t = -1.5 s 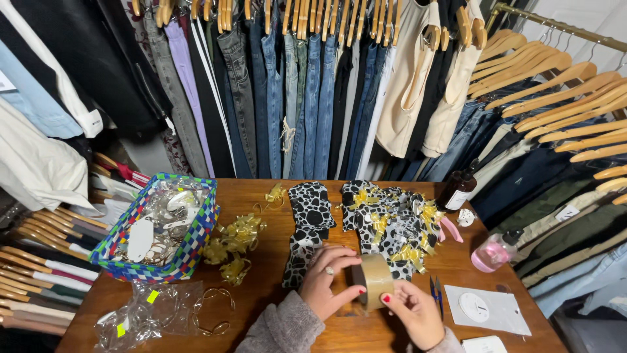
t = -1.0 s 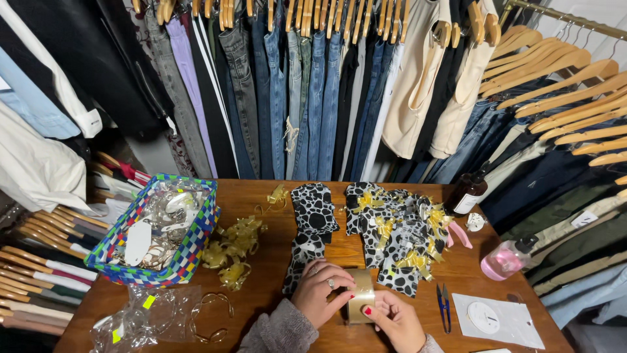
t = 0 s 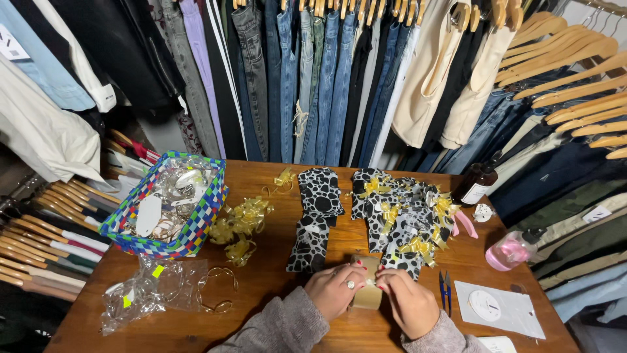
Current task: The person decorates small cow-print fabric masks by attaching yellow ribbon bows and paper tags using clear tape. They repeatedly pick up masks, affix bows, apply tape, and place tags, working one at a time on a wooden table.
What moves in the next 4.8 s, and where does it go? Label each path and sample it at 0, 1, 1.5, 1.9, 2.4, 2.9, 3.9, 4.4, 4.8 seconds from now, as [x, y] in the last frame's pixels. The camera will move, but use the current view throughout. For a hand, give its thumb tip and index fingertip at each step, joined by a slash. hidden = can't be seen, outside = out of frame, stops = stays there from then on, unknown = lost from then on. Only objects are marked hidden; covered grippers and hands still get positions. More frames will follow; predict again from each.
roll of clear packing tape: [365, 282] [364, 291] [364, 290] [369, 299] [366, 298] [365, 301] [370, 303] [369, 299] [368, 298]
blue-handled thread snips: [445, 292] [445, 292] [445, 292] [445, 292] [445, 292] [445, 292] [445, 292] [443, 274] [446, 279]
left hand: [361, 285]/[361, 281] [358, 277]/[360, 285] [367, 287]/[363, 274] [379, 325]/[373, 269] [373, 296]/[370, 267] [367, 283]/[367, 288] [380, 300]/[372, 284] [366, 272]/[363, 277] [367, 270]/[363, 275]
right hand: [383, 284]/[382, 281] [394, 286]/[390, 264] [381, 293]/[375, 286] [385, 294]/[380, 295] [389, 291]/[384, 299] [388, 286]/[376, 279] [391, 287]/[383, 288] [430, 278]/[449, 279] [446, 294]/[453, 290]

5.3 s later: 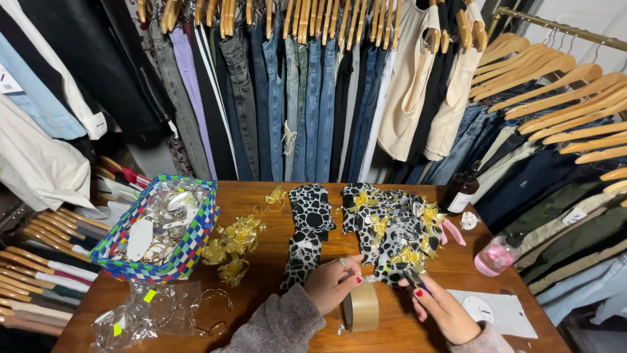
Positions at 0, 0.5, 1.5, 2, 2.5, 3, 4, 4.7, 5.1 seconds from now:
roll of clear packing tape: [362, 307] [360, 309] [360, 312] [360, 308] [359, 304] [362, 292] [360, 291] [356, 291] [356, 295]
blue-handled thread snips: [414, 280] [381, 284] [374, 282] [403, 273] [395, 281] [402, 278] [412, 262] [409, 276] [403, 286]
cut piece of clear tape: hidden hidden [366, 280] [366, 276] [344, 250] [375, 324] hidden [369, 318] [353, 309]
left hand: [361, 279]/[354, 283] [358, 279]/[355, 284] [357, 279]/[357, 284] [356, 275]/[354, 279] [348, 257]/[342, 262] [369, 325]/[364, 317] [364, 344]/[367, 308] [362, 315]/[364, 288] [355, 306]/[360, 293]
right hand: [417, 291]/[400, 279] [398, 291]/[390, 292] [380, 286]/[379, 288] [390, 282]/[391, 279] [368, 284]/[391, 295] [374, 281]/[383, 294] [383, 280]/[407, 282] [382, 290]/[403, 286] [379, 289]/[393, 294]

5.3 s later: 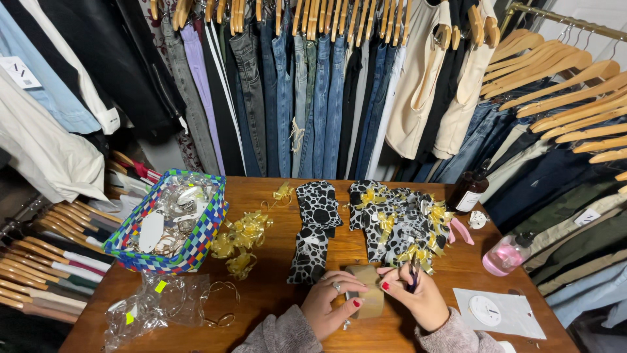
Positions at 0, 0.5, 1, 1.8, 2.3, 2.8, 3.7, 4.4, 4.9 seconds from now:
roll of clear packing tape: [364, 291] [364, 287] [364, 289] [459, 266] [459, 265] stops
blue-handled thread snips: [412, 276] [406, 269] [404, 275] [461, 249] [466, 250] [400, 265] [361, 282] [361, 291] [361, 290]
cut piece of clear tape: hidden hidden hidden [370, 293] [369, 292] [359, 272] [354, 267] stops
left hand: [362, 298]/[368, 291] [357, 293]/[360, 284] [355, 296]/[354, 281] [362, 296]/[365, 291] [359, 295]/[361, 296] [349, 277]/[353, 276] [346, 273]/[348, 270] [348, 277]/[341, 279] [347, 276]/[344, 279]
right hand: [385, 285]/[413, 287] [382, 281]/[400, 280] [380, 284]/[397, 284] [467, 278]/[464, 258] [464, 266]/[462, 254] [385, 264]/[390, 275] [362, 282]/[363, 303] stops

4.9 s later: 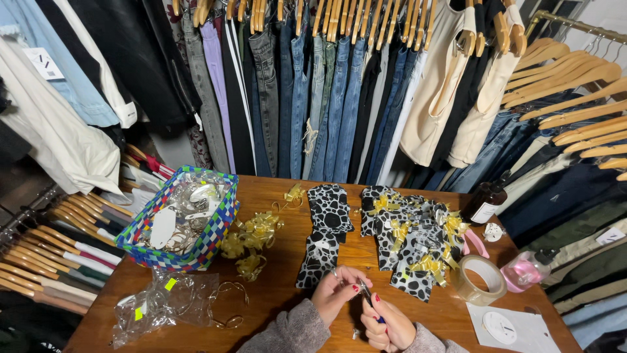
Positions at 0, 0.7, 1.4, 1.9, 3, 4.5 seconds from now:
blue-handled thread snips: [370, 301] [398, 296] hidden hidden hidden [445, 318]
cut piece of clear tape: [363, 282] [354, 277] [360, 264] [282, 283] [291, 234] [328, 248]
yellow ribbon bow: [294, 194] [294, 194] [294, 194] [292, 195] [353, 237] [344, 285]
left hand: [357, 287]/[354, 289] [351, 282]/[348, 277] [341, 282]/[349, 264] [277, 323]/[282, 288] [288, 281]/[293, 246] [328, 285]/[325, 255]
right hand: [372, 293]/[376, 318] [395, 304]/[390, 314] [412, 303]/[411, 288] [299, 198]/[291, 191] [359, 245]/[357, 228] [349, 292]/[346, 286]

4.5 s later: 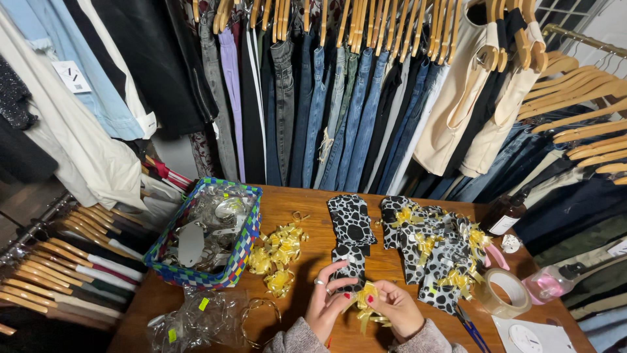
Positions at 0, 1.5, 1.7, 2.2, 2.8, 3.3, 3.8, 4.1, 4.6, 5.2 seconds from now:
yellow ribbon bow: [368, 298] [372, 307] [377, 309] [356, 273] [351, 274] [364, 272] [414, 244] stops
cow-print fabric piece: [348, 269] [348, 269] [348, 269] [348, 269] [347, 273] [360, 275] [411, 253] [412, 253] [406, 255] [406, 255]
left hand: [351, 297]/[346, 266] [364, 309]/[375, 301] [368, 311]/[379, 299] [360, 301]/[353, 285] [359, 302]/[355, 288] [363, 305]/[362, 291] [364, 306]/[367, 298] [364, 305]/[366, 299] [364, 305]/[365, 300] [365, 312]/[364, 300]
right hand: [367, 302]/[363, 296] [377, 306]/[382, 292] [379, 305]/[375, 301] [359, 270]/[361, 262] [359, 273]/[360, 249] [373, 262]/[377, 262] [423, 235]/[430, 228] [426, 232]/[432, 230] [434, 226]/[435, 216] [350, 234]/[347, 232]

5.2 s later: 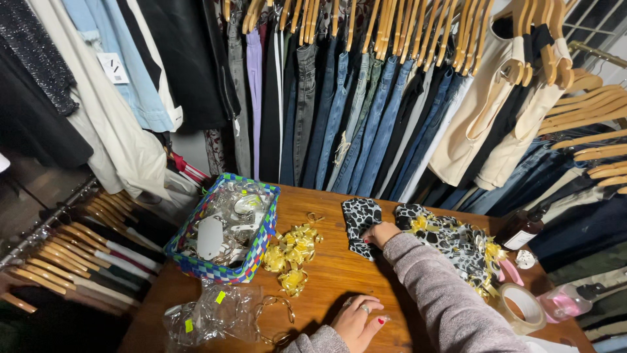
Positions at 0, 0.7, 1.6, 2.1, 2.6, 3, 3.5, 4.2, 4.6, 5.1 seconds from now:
cow-print fabric piece: [362, 225] [381, 211] [365, 303] [362, 307] [350, 307] [356, 307] [355, 307] [356, 306] [356, 306] [356, 314]
left hand: [383, 319]/[381, 307] [373, 301]/[378, 285] [347, 283]/[361, 305] [347, 284]/[352, 289] [341, 277]/[341, 294] [341, 280]/[344, 294] [340, 280]/[343, 294] [341, 279]/[340, 298] [342, 281]/[347, 292] [346, 288]/[344, 309]
right hand: [365, 240]/[362, 238] [404, 201]/[399, 207] [371, 284]/[360, 272] [377, 290]/[370, 286] [410, 299]/[405, 282] outside outside outside outside/[550, 332] [533, 338]/[529, 318]

